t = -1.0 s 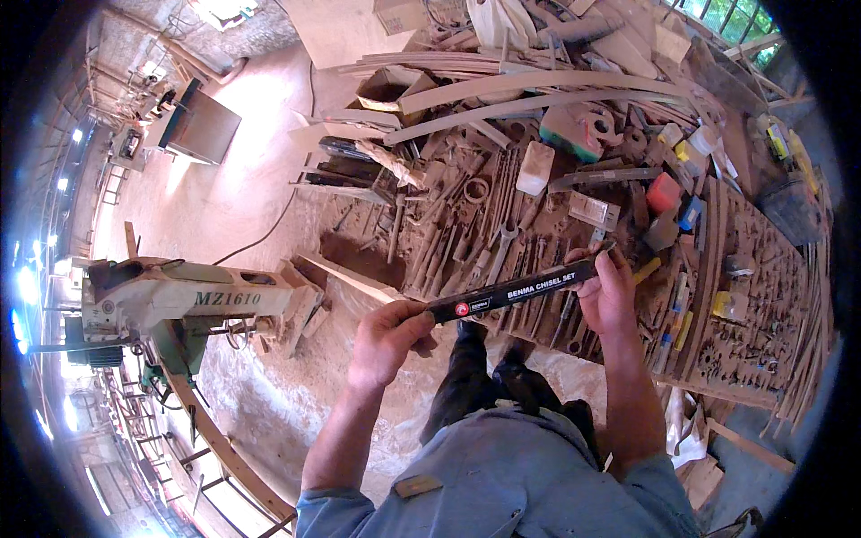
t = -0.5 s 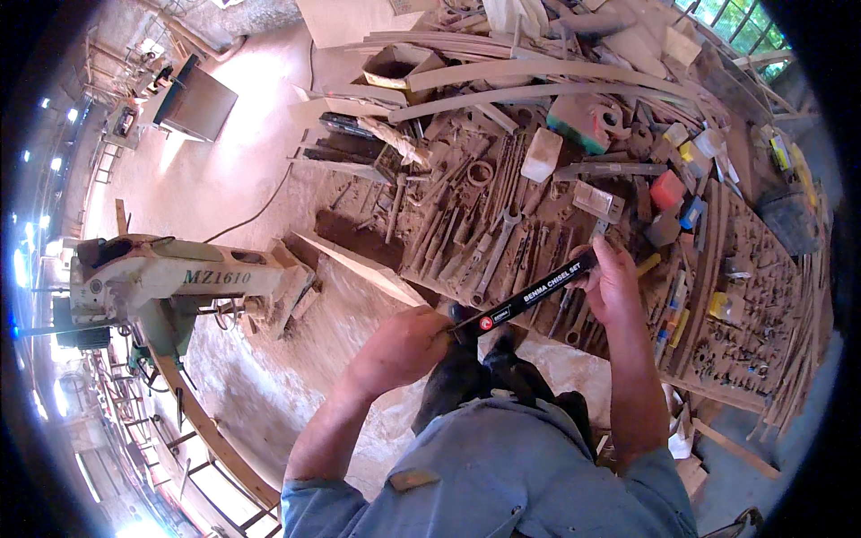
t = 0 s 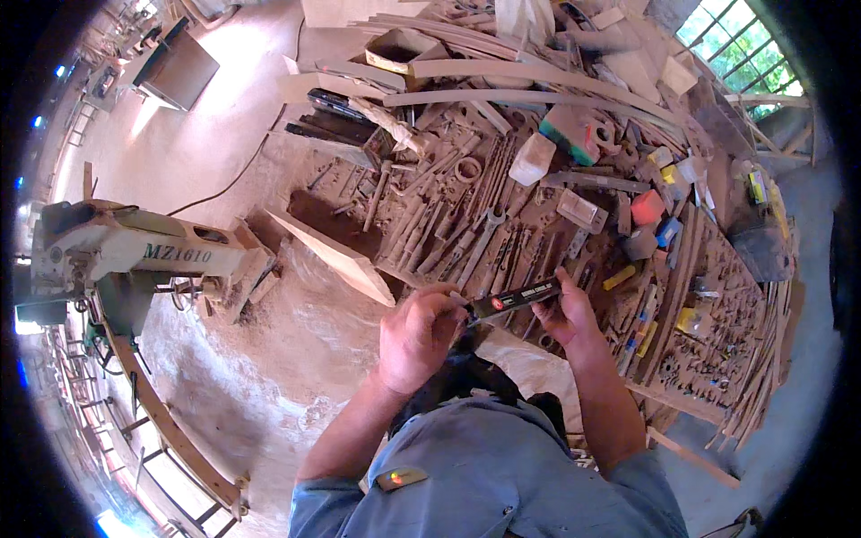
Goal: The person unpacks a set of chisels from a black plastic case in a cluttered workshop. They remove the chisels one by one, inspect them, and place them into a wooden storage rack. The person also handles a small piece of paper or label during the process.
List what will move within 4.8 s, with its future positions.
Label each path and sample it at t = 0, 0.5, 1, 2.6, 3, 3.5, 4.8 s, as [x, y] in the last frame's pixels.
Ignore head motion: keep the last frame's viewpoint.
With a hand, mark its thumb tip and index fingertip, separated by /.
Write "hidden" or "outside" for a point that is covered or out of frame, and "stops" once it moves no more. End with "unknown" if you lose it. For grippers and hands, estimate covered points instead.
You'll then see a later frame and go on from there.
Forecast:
black Benma chisel set box: [517, 299] [513, 308] [511, 311] [534, 306] [555, 333] [561, 295] [429, 167]
steel chisel in clear plastic wrap: hidden hidden hidden hidden [478, 342] [469, 364] [367, 351]
left hand: [458, 315]/[449, 297] [449, 335]/[459, 324] [453, 335]/[451, 326] [451, 327]/[460, 322] [468, 340]/[484, 335] [454, 369]/[459, 380] [355, 394]/[370, 392]
right hand: [561, 267]/[549, 278] [556, 273]/[545, 285] [561, 279]/[547, 294] [639, 257]/[631, 249] [635, 311]/[648, 282] [645, 192]/[628, 208] [371, 289]/[366, 301]

